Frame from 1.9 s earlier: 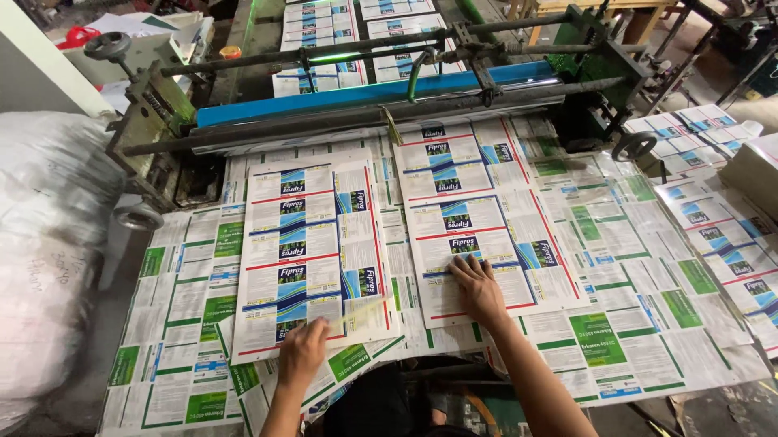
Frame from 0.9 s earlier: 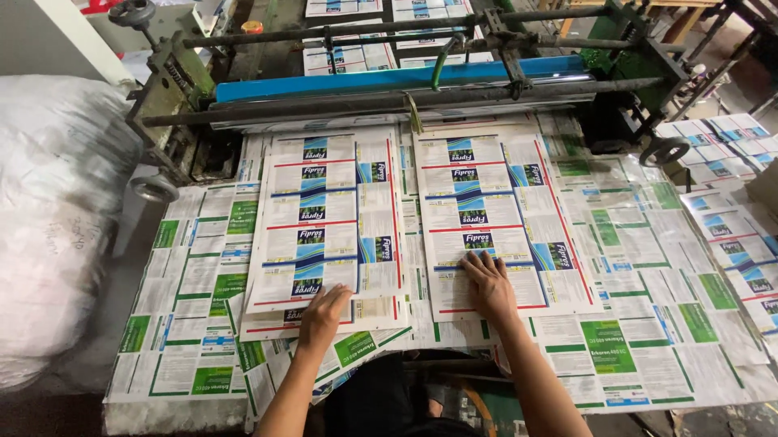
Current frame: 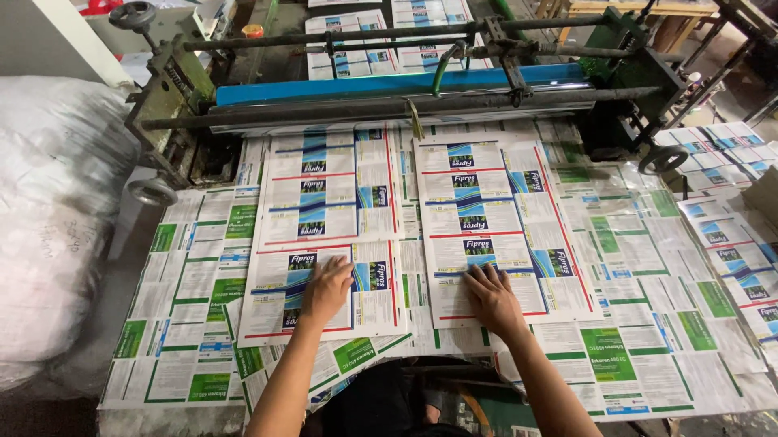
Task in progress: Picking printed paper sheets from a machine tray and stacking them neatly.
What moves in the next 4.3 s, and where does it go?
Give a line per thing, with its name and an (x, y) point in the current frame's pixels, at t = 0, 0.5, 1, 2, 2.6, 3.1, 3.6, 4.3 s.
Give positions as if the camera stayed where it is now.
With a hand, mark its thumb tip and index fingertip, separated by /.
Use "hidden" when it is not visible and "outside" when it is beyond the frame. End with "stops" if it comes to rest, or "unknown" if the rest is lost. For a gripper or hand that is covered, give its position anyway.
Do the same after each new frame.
printed Fipros paper sheet: (331, 180) (328, 154) (328, 154) hidden hidden hidden hidden hidden
printed Fipros paper sheet: (496, 225) (496, 225) (496, 225) (501, 230) (492, 188) (487, 167) stops
printed Fipros paper sheet: (321, 289) (321, 289) (321, 289) (321, 289) (321, 289) (341, 236) (329, 246) (334, 187)
left hand: (353, 278)/(352, 265) (348, 340)/(344, 312) (348, 334)/(343, 309) (348, 333)/(346, 311) (346, 329)/(344, 309) (317, 332)/(330, 313) (325, 320)/(335, 308) (331, 255)/(337, 245)
right hand: (468, 293)/(465, 272) (481, 349)/(478, 305) (487, 343)/(478, 309) (502, 316)/(485, 310) (488, 268)/(474, 254) (494, 274)/(485, 249) (493, 275)/(493, 260) (489, 281)/(489, 265)

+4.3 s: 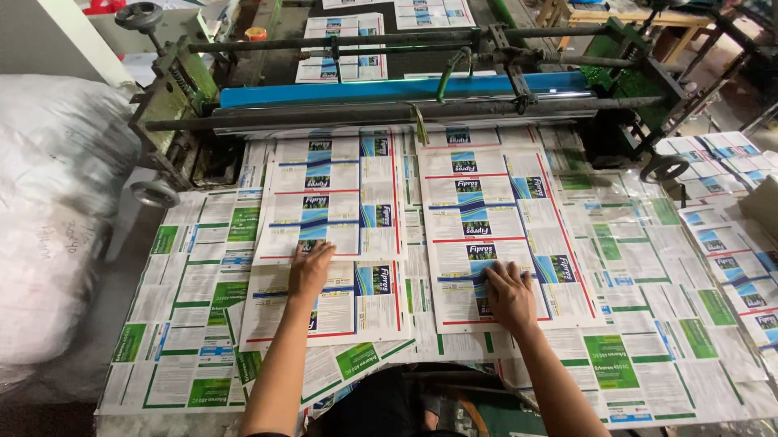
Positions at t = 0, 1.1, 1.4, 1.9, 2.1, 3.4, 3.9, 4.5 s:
printed Fipros paper sheet: (333, 189) (327, 148) (327, 148) hidden hidden hidden hidden hidden
printed Fipros paper sheet: (501, 231) (501, 225) (495, 218) (490, 190) (486, 181) (479, 136) (479, 136) hidden
printed Fipros paper sheet: (328, 300) (328, 300) (328, 300) (328, 300) (328, 300) (332, 221) (334, 190) (332, 164)
left hand: (328, 256)/(335, 246) (330, 327)/(326, 315) (331, 334)/(325, 318) (331, 333)/(324, 316) (331, 332)/(323, 316) (327, 300)/(340, 289) (331, 261)/(342, 251) (341, 340)/(335, 304)
right hand: (488, 283)/(488, 267) (507, 312)/(486, 302) (494, 305)/(479, 290) (484, 266)/(471, 252) (480, 255)/(468, 240) (484, 281)/(473, 261) (484, 280)/(474, 261) (488, 326)/(482, 292)

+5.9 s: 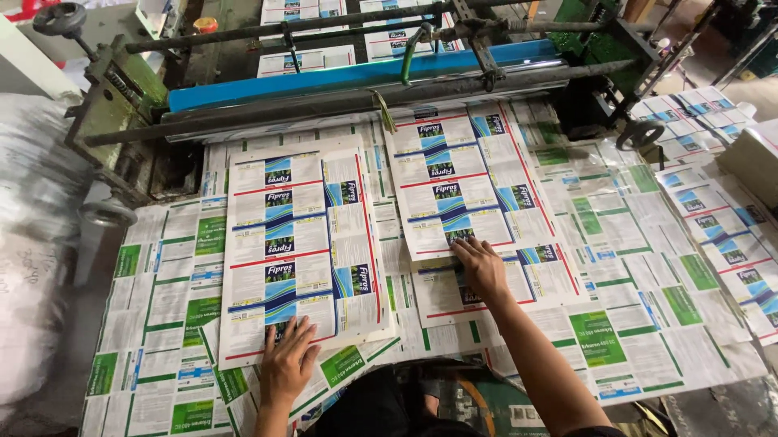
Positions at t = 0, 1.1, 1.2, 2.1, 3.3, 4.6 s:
printed Fipros paper sheet: (466, 180) (455, 136) (455, 136) hidden hidden hidden
printed Fipros paper sheet: (300, 249) (295, 259) (303, 256) (300, 186) (292, 146) hidden
printed Fipros paper sheet: (498, 283) (498, 283) (498, 283) (498, 283) (482, 240) (471, 172)
left hand: (317, 343)/(313, 326) (307, 337)/(314, 325) (314, 345)/(322, 332) (311, 273)/(314, 263) (321, 341)/(317, 322) (320, 339)/(317, 323)
right hand: (466, 255)/(453, 240) (464, 272)/(454, 254) (465, 272)/(455, 254) (462, 278)/(457, 262) (496, 302)/(473, 292) (460, 253)/(448, 240)

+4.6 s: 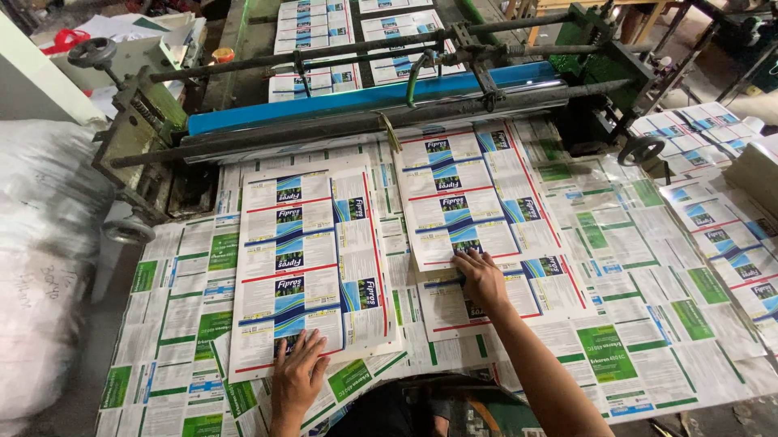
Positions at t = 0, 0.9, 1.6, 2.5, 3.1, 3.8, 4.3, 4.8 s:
printed Fipros paper sheet: (472, 189) (456, 156) (456, 156) hidden hidden hidden hidden hidden
printed Fipros paper sheet: (310, 263) (301, 255) (315, 230) (301, 186) (301, 186) hidden hidden hidden
printed Fipros paper sheet: (504, 295) (504, 295) (504, 295) (504, 295) (446, 293) (438, 224) (448, 183) (448, 163)
left hand: (327, 355)/(324, 339) (311, 338)/(317, 325) (328, 306)/(335, 296) (339, 365)/(328, 336) (329, 359)/(327, 340) (331, 355)/(328, 337) (330, 353)/(327, 337) (311, 334)/(314, 327)
right hand: (465, 269)/(454, 257) (473, 287)/(459, 270) (475, 290)/(461, 271) (477, 338)/(477, 305) (491, 298)/(482, 288) (480, 291)/(465, 283) (479, 263)/(459, 245) (480, 277)/(474, 261)

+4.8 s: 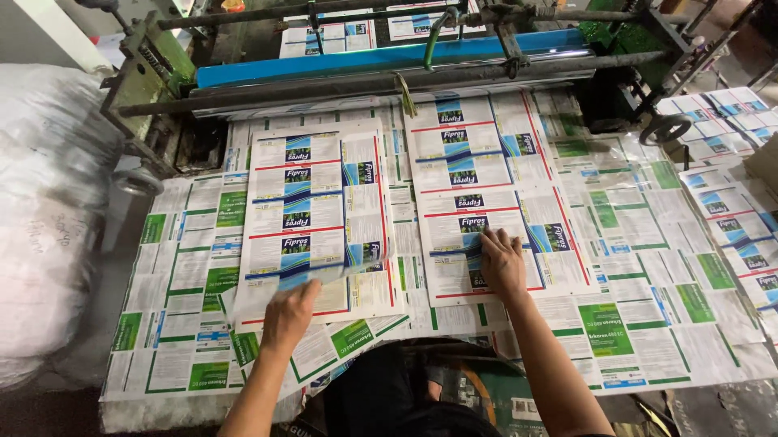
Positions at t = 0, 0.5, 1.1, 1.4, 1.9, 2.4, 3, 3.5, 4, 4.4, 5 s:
printed Fipros paper sheet: (315, 218) (317, 213) (316, 164) (316, 139) (316, 139) (316, 139) hidden hidden hidden hidden hidden
printed Fipros paper sheet: (498, 237) (498, 237) (498, 237) (498, 237) (504, 209) (517, 187) (487, 172) (489, 151) (479, 120) stops
printed Fipros paper sheet: hidden hidden (315, 254) (315, 254) (315, 254) (315, 254) (315, 254) (315, 254) (325, 220) (333, 193) (314, 161)
left hand: (314, 293)/(317, 286) (327, 294)/(340, 286) (326, 245)/(336, 239) (336, 277)/(334, 262) (330, 321)/(327, 297) (322, 307)/(317, 302) (326, 311)/(320, 304) (314, 312)/(314, 299) unknown
right hand: (486, 249)/(481, 232) (484, 245)/(481, 231) (485, 246)/(482, 233) (477, 294)/(474, 258) (480, 291)/(482, 288) (489, 270)/(487, 269) (478, 256)/(469, 242) (472, 243)/(471, 217) (486, 241)/(487, 224) stops

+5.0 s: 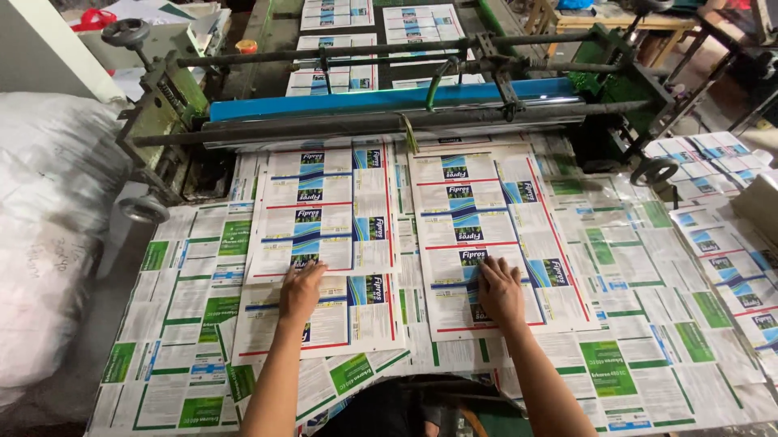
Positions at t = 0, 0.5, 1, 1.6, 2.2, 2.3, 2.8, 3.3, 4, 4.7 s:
printed Fipros paper sheet: (326, 204) (322, 175) (322, 175) (322, 175) hidden hidden hidden hidden hidden hidden
printed Fipros paper sheet: (492, 237) (492, 237) (491, 235) (483, 219) (493, 187) (492, 170) (492, 170) (492, 170) hidden hidden
printed Fipros paper sheet: (321, 312) (321, 312) (321, 312) (321, 312) (321, 312) (341, 257) (345, 253) (338, 209) (321, 170) (321, 170)
printed Fipros paper sheet: hidden hidden (498, 310) (498, 310) (498, 310) (498, 310) (498, 310) (498, 310) (498, 310) (487, 241)
left hand: (317, 275)/(325, 268) (342, 355)/(338, 314) (325, 340)/(324, 331) (327, 342)/(322, 336) (317, 344)/(320, 325) (313, 340)/(318, 324) (313, 323)/(328, 311) (319, 287)/(330, 281) (329, 322)/(328, 306) (327, 340)/(325, 323)
right hand: (480, 275)/(481, 262) (477, 338)/(477, 296) (505, 292)/(496, 284) (483, 297)/(470, 287) (477, 274)/(465, 252) (477, 275)/(467, 254) (477, 274)/(467, 256) (475, 268)/(467, 254) (473, 334)/(474, 289) (501, 298)/(488, 288)

